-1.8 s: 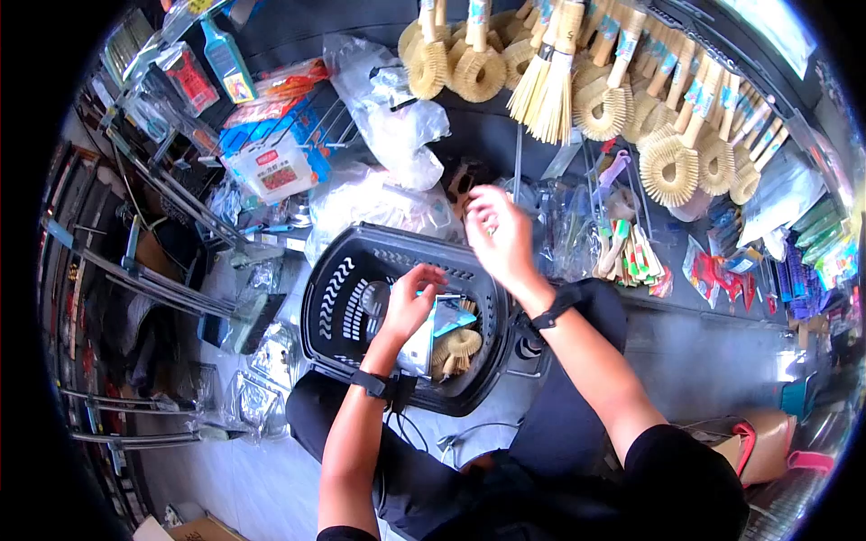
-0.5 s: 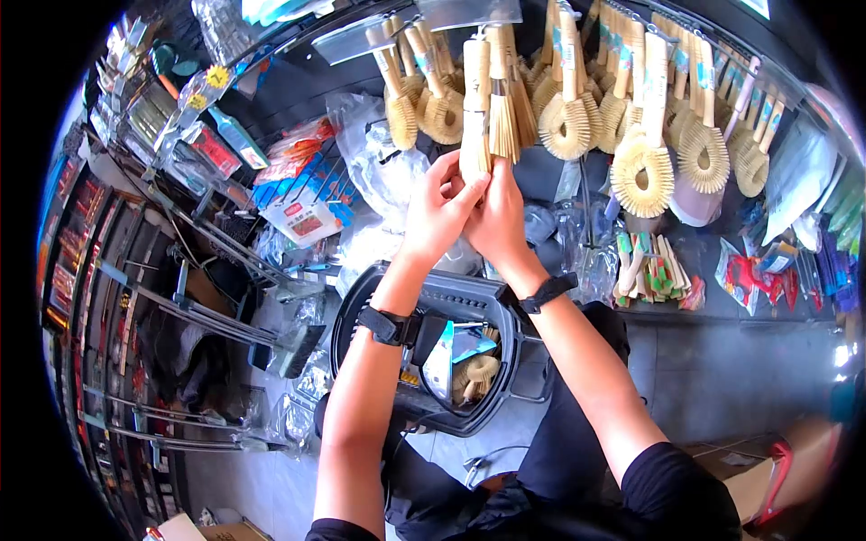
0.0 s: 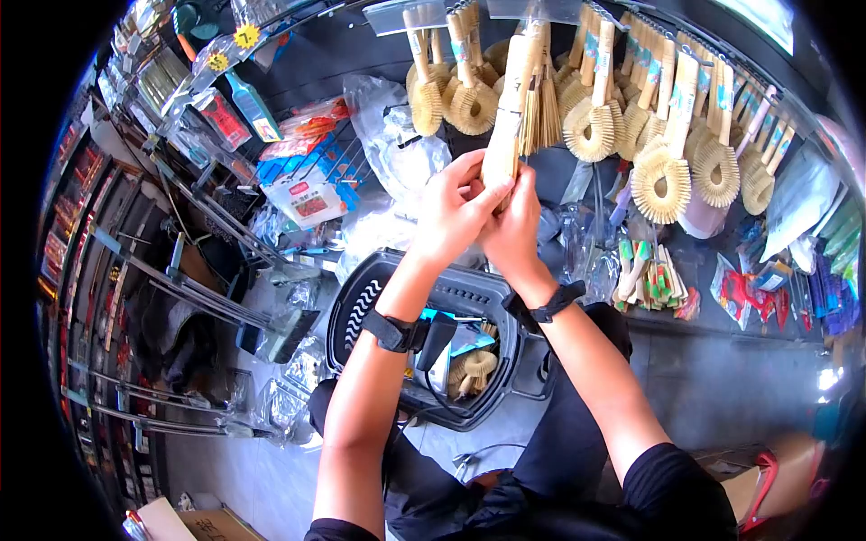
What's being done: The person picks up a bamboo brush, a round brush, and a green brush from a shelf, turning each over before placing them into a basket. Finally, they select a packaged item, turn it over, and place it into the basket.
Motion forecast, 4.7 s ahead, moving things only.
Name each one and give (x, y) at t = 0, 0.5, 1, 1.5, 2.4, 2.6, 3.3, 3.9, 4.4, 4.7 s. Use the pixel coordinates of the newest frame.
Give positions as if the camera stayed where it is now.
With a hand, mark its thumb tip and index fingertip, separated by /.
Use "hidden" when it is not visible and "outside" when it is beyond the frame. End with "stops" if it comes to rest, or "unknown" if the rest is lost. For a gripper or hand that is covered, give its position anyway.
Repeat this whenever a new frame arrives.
bamboo whisk brush: (509, 115) (484, 142) (409, 259) (399, 273) (391, 277) (387, 275) (393, 305) (392, 276) (373, 279) (382, 293)
left hand: (508, 184)/(502, 157) (493, 208)/(487, 179) (418, 291)/(422, 276) (398, 294)/(410, 287) (396, 293)/(400, 275) (395, 293)/(395, 273) (383, 303)/(382, 282) (405, 300)/(420, 295) (370, 286)/(380, 276) (325, 302)/(331, 296)
right hand: (472, 189)/(502, 163) (462, 215)/(491, 184) (418, 304)/(421, 284) (408, 305)/(404, 293) (408, 307)/(406, 300) (409, 304)/(407, 297) (421, 312)/(420, 312) (416, 329)/(413, 309) (426, 305)/(425, 298) (432, 276)/(431, 268)

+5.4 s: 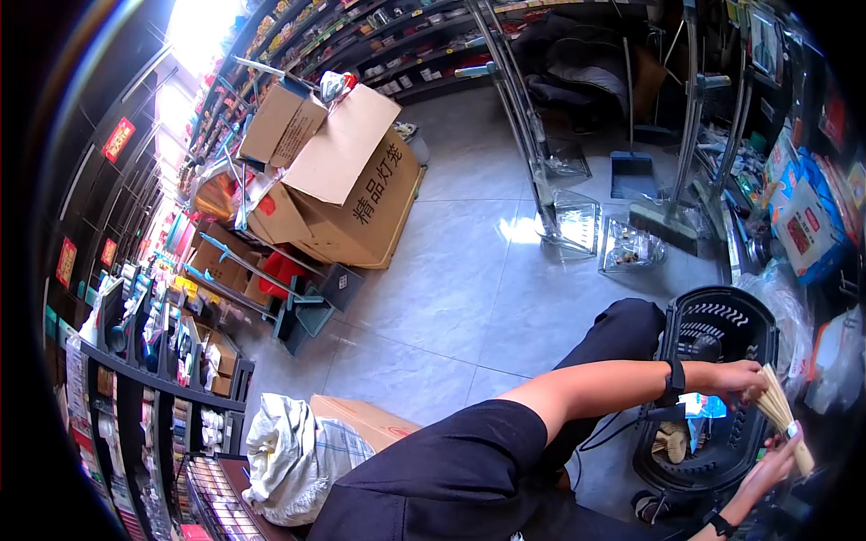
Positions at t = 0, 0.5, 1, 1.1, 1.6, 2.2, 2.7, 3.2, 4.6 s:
bamboo whisk brush: (786, 419) (768, 433) (772, 433) (771, 430) (744, 435) (711, 431) (724, 442) (733, 471) hidden
left hand: (765, 389)/(764, 385) (748, 449)/(753, 439) (754, 445)/(761, 443) (748, 445)/(759, 436) (720, 445)/(730, 426) (707, 442)/(701, 442) (716, 445)/(717, 441) (756, 454)/(743, 464) unknown
right hand: (798, 436)/(797, 422) (776, 426)/(776, 422) (764, 437)/(764, 438) (760, 436)/(764, 430) (771, 432)/(777, 434) (712, 434)/(706, 435) (727, 447)/(730, 441) unknown

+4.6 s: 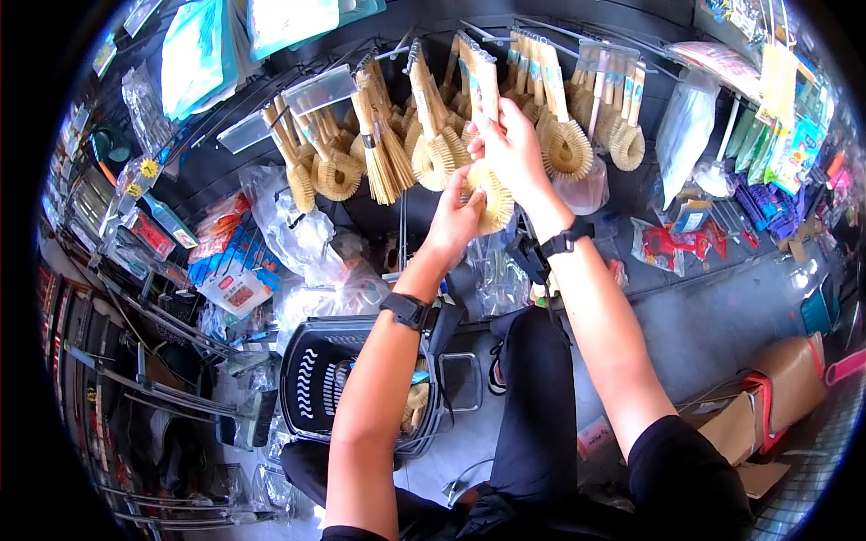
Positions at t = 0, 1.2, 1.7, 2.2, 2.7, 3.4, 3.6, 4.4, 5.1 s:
round loop brush with wooden handle: (489, 156) (345, 351) (349, 361) (358, 357) (342, 337) (355, 340) (357, 342) (364, 344) (366, 352)
left hand: (485, 191)/(481, 168) (346, 364)/(353, 345) (363, 363)/(366, 359) (361, 358)/(372, 349) (346, 349)/(346, 333) (345, 349)/(359, 338) (346, 348)/(361, 338) (355, 353)/(367, 342) (358, 353)/(375, 348)
right hand: (478, 116)/(476, 113) (322, 326)/(323, 321) (329, 329)/(332, 331) (342, 313)/(347, 317) (346, 341)/(343, 328) (358, 346)/(355, 336) (360, 349)/(356, 338) (371, 346)/(365, 334) (360, 349)/(363, 349)

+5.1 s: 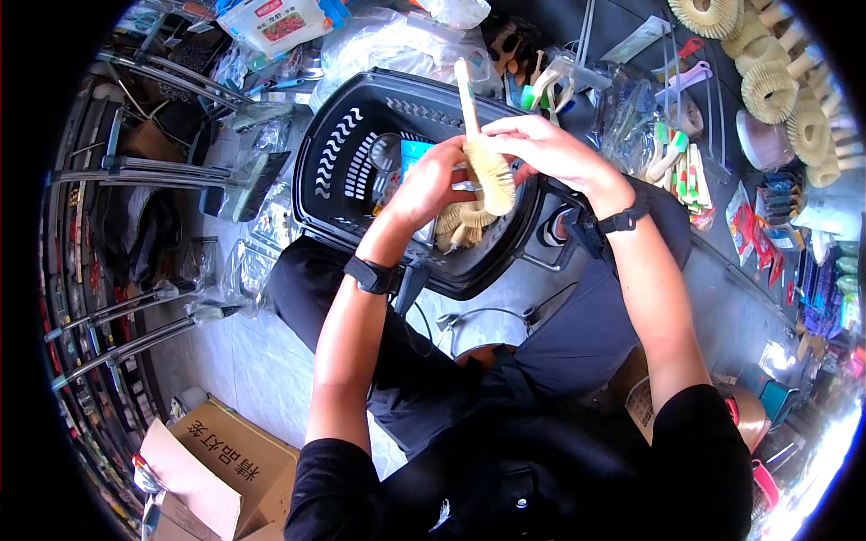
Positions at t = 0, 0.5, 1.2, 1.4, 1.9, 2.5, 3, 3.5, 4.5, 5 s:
round loop brush with wooden handle: (479, 146) (471, 147) (461, 148) (463, 148) (467, 121) (466, 116) (465, 126) (463, 131) (455, 138) (457, 162)
left hand: (469, 143)/(489, 144) (463, 126)/(496, 137) (471, 170)/(488, 132) (472, 166)/(481, 128) (474, 160)/(474, 138) (456, 156)/(454, 132) (455, 160)/(451, 141) (448, 164)/(446, 151) (457, 172)/(446, 145) (462, 182)/(454, 169)
right hand: (486, 140)/(476, 140) (482, 138)/(478, 144) (477, 173)/(470, 147) (477, 172)/(466, 146) (482, 138)/(473, 122) (484, 134)/(472, 112) (484, 145)/(476, 127) (488, 156)/(477, 133) (477, 160)/(470, 143) (460, 218)/(451, 160)

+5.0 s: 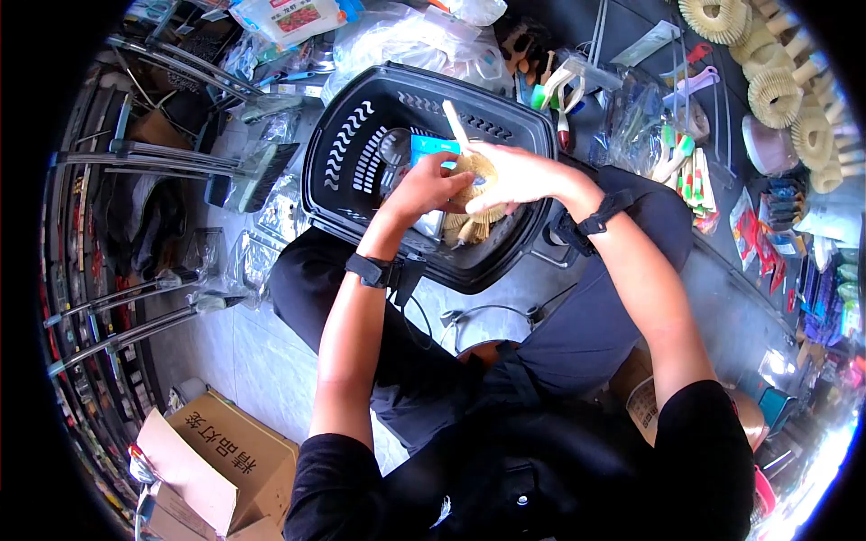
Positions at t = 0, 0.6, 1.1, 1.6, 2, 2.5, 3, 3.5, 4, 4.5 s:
round loop brush with wooden handle: (467, 158) (446, 197) (431, 210) (451, 218) (461, 212) stops
round loop brush with wooden handle: (793, 85) (793, 85) (793, 85) (793, 85) (793, 85) (793, 85) (793, 85) (796, 94) (819, 138) (602, 80)
left hand: (474, 175)/(466, 163) (450, 205)/(438, 204) (430, 214)/(422, 217) (439, 205)/(436, 195) (443, 181)/(439, 169) (469, 181)/(464, 171) (569, 170)/(571, 155) (709, 182)/(708, 167) (744, 193)/(743, 157) (600, 138)/(599, 124)
right hand: (472, 210)/(464, 153) (461, 233)/(445, 195) (451, 226)/(439, 215) (464, 217)/(457, 212) (495, 138)/(478, 126) unknown

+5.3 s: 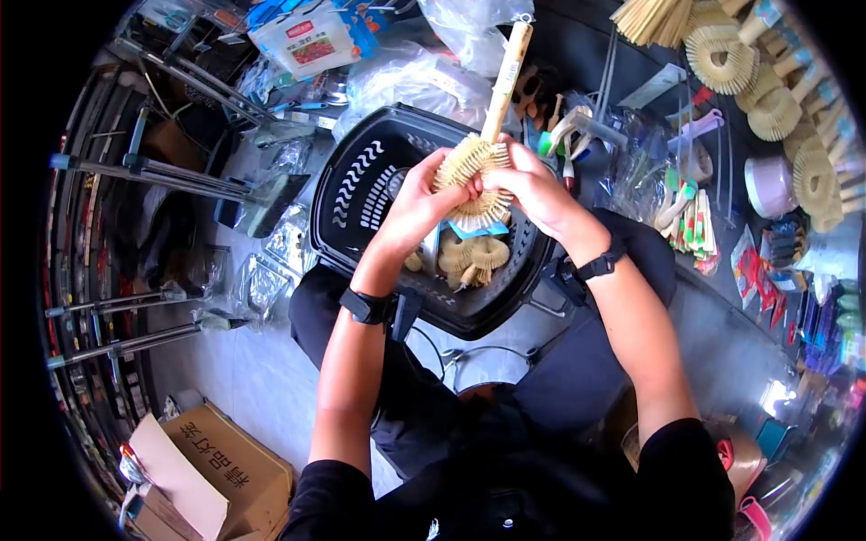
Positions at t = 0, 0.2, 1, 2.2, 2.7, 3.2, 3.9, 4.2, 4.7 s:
round loop brush with wooden handle: (487, 146) (491, 159) (498, 142) (478, 154) (479, 151) (483, 151) (440, 182) (427, 190) (434, 182)
left hand: (476, 189)/(477, 163) (495, 203)/(489, 164) (480, 189)/(475, 159) (466, 182)/(466, 172) (467, 184)/(467, 163) (469, 184)/(462, 166) (451, 170)/(472, 149) (418, 179)/(465, 138) (437, 171)/(464, 142)
right hand: (482, 173)/(474, 157) (485, 187)/(482, 158) (505, 171)/(491, 149) (497, 156)/(484, 155) (497, 161)/(491, 153) (501, 161)/(496, 155) (458, 215)/(458, 180) (467, 189)/(457, 181) (456, 205)/(453, 185)

